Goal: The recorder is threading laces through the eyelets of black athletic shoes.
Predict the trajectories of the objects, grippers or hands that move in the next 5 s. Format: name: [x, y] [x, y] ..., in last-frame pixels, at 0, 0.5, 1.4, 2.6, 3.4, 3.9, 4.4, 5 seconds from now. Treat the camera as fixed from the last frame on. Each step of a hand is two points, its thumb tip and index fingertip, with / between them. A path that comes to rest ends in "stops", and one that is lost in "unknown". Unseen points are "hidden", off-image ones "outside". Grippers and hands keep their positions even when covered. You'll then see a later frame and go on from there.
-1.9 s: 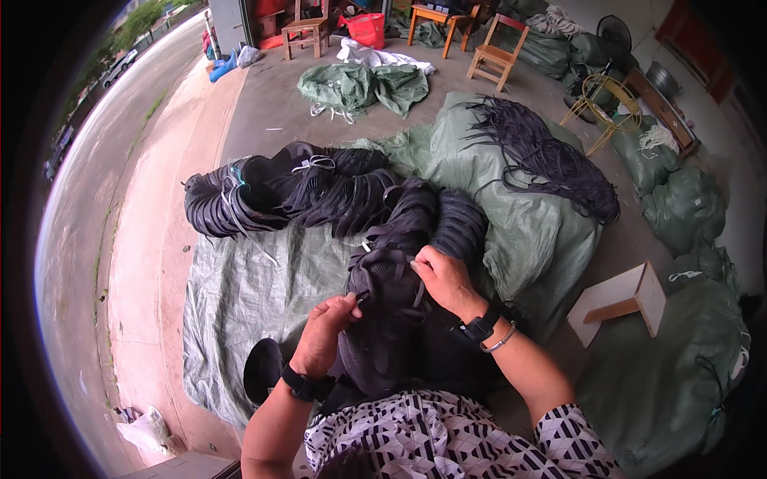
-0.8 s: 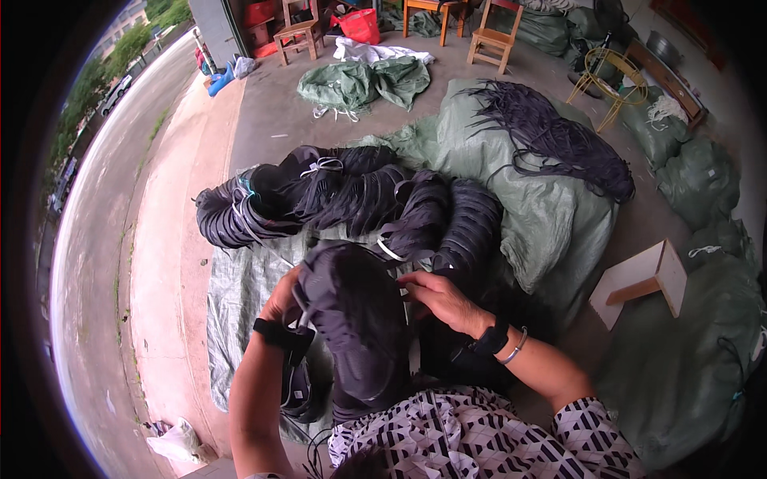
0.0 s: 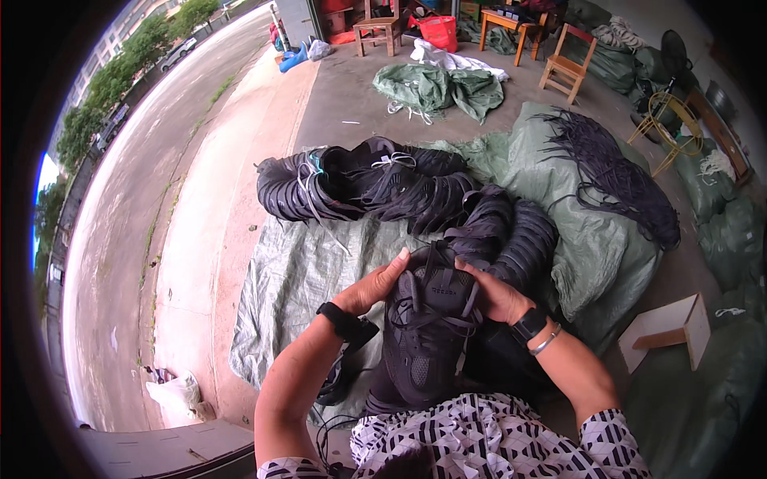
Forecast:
black laced shoe upper: [429, 323] [312, 329] [318, 338] stops
black shoe upper with open eyelets: [476, 239] [476, 239] [476, 239] [476, 239] [420, 278] [331, 248] [453, 307] [460, 315]
left hand: [405, 249]/[422, 263] [324, 361]/[320, 339] [341, 375]/[331, 361] [378, 344]/[369, 333] [382, 280]/[378, 280] [298, 305]/[275, 284] [425, 388]/[452, 368] [462, 294]/[442, 243]
right hand: [458, 258]/[437, 265] [368, 360]/[306, 297] [502, 308]/[502, 289] [526, 332]/[526, 314] [525, 316]/[525, 306] [475, 287]/[477, 281] [464, 270]/[460, 252] [478, 303]/[482, 286]

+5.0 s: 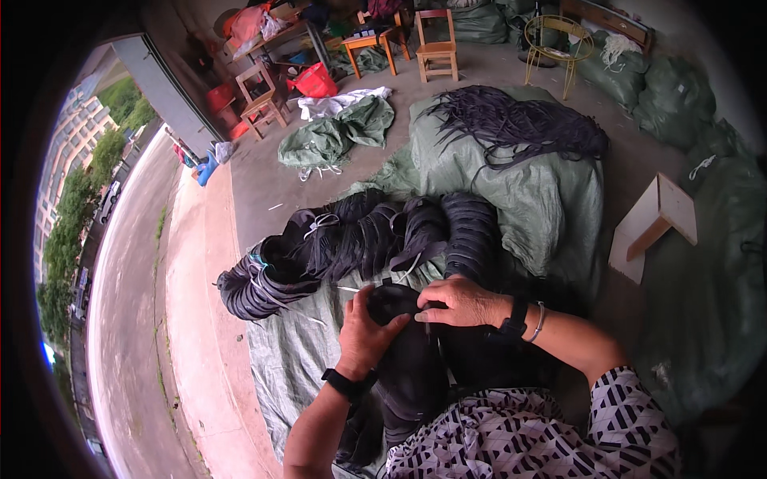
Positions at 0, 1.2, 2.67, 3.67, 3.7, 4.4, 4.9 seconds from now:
black flat shoelace: hidden hidden hidden [468, 405] [472, 402] [482, 354] [450, 367]
left hand: [407, 319]/[369, 286] [427, 354]/[435, 341] [437, 401]/[402, 358] [439, 423]/[440, 403] [450, 419]/[450, 395] [415, 401]/[420, 406] [451, 371]/[447, 370]
right hand: [423, 320]/[423, 303] [458, 321]/[454, 318] [447, 332]/[438, 310] [491, 400]/[485, 395] [491, 398]/[484, 393] [542, 301]/[538, 291] [458, 372]/[441, 354]

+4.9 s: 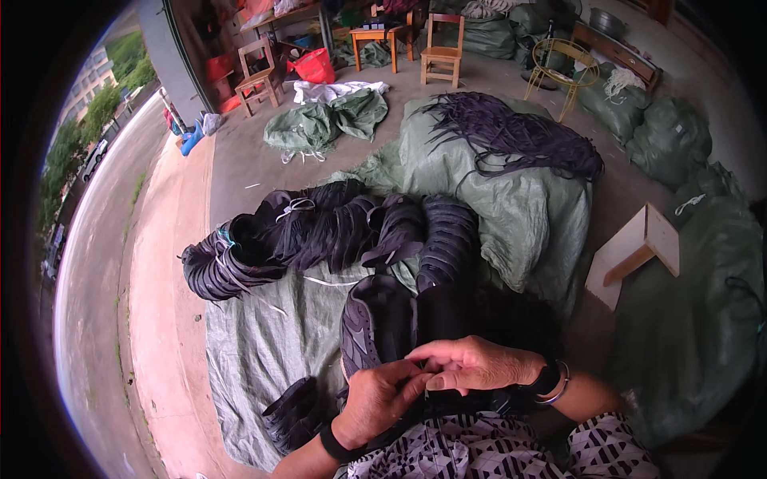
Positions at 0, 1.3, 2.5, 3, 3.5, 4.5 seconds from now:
black flat shoelace: [422, 374] [374, 354] [269, 341] [279, 347] stops
black flat shoelace: hidden hidden hidden [448, 413] [455, 412] [432, 356]
left hand: [424, 378]/[419, 377] [295, 351]/[301, 348] [176, 273]/[197, 269] [299, 363]/[300, 344] [442, 433]/[444, 412] [326, 384]/[332, 393]
right hand: [433, 380]/[414, 358] [457, 367]/[454, 365] [461, 382]/[455, 374] [469, 408]/[467, 406] [469, 407]/[476, 403] [574, 297]/[579, 293]

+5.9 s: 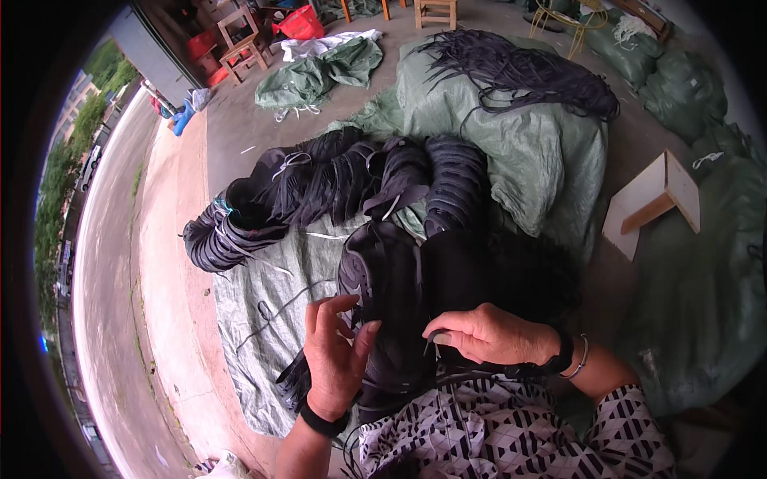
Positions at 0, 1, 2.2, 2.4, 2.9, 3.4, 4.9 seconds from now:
black flat shoelace: [431, 342] [426, 325] [423, 326] [423, 328] [422, 324] [401, 324] [407, 323]
left hand: [371, 320]/[353, 304] [391, 299]/[357, 240] [392, 320]/[347, 252] [388, 326]/[347, 261] [386, 324]/[348, 262] [388, 326]/[346, 272] [382, 332]/[384, 329]
right hand: [441, 344]/[435, 338] [420, 314]/[428, 310] [429, 314]/[430, 312] [422, 317]/[427, 315] [421, 309]/[425, 310] [404, 320]/[407, 318] [414, 330]/[411, 318]

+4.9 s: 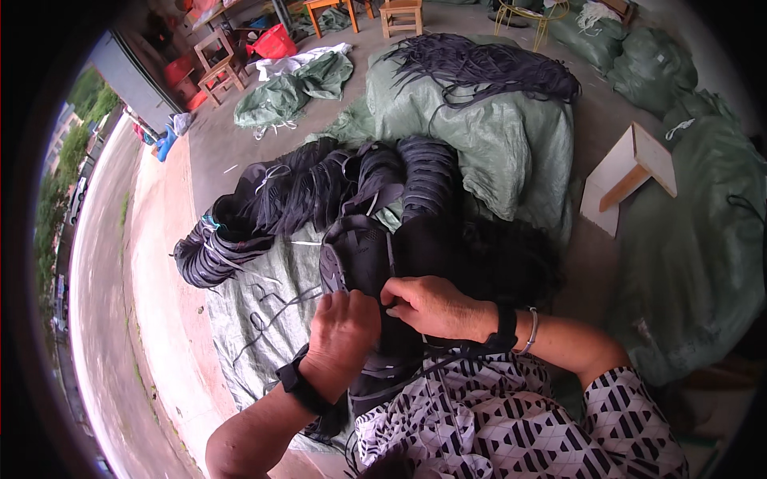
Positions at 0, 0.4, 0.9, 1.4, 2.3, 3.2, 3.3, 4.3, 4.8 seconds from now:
black flat shoelace: [386, 307] [386, 305] [392, 305] [379, 306] [411, 294] [403, 301] [404, 303] [399, 304] [396, 313]
left hand: [362, 318]/[364, 313] [334, 334]/[334, 325] [346, 315]/[350, 337] [128, 384]/[129, 376] [175, 364]/[182, 353] [384, 290]/[383, 284] [386, 290]/[385, 287] [386, 294]/[380, 293] [387, 305]/[383, 297]
right hand: [394, 313]/[389, 302] [421, 282]/[419, 273] [429, 313]/[444, 319] [558, 193]/[555, 192] [700, 191]/[698, 192] [413, 296]/[418, 294] [414, 299]/[420, 297] [403, 307]/[412, 308] [397, 311]/[400, 322]

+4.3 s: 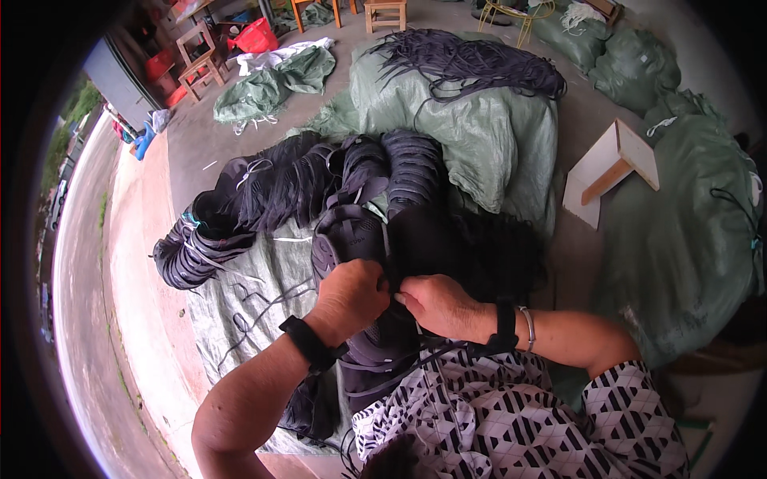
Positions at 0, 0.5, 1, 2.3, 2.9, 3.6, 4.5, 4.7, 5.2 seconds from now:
black flat shoelace: [394, 297] [392, 306] [392, 304] [380, 280] [377, 282] [379, 283] [451, 228] [461, 248] [389, 298]
left hand: [381, 288]/[374, 286] [383, 299]/[377, 290] [385, 295]/[380, 300] [379, 291]/[367, 289] [385, 295]/[367, 292] [383, 298]/[368, 297] [342, 294]/[337, 298] [341, 296]/[342, 299] [324, 306]/[333, 300]
right hand: [398, 300]/[408, 301] [392, 305]/[395, 316] [398, 306]/[401, 315] [397, 309]/[389, 290] [391, 301]/[382, 290] [394, 302]/[388, 291] [532, 124]/[529, 136] [573, 135]/[569, 139] [402, 298]/[405, 296]

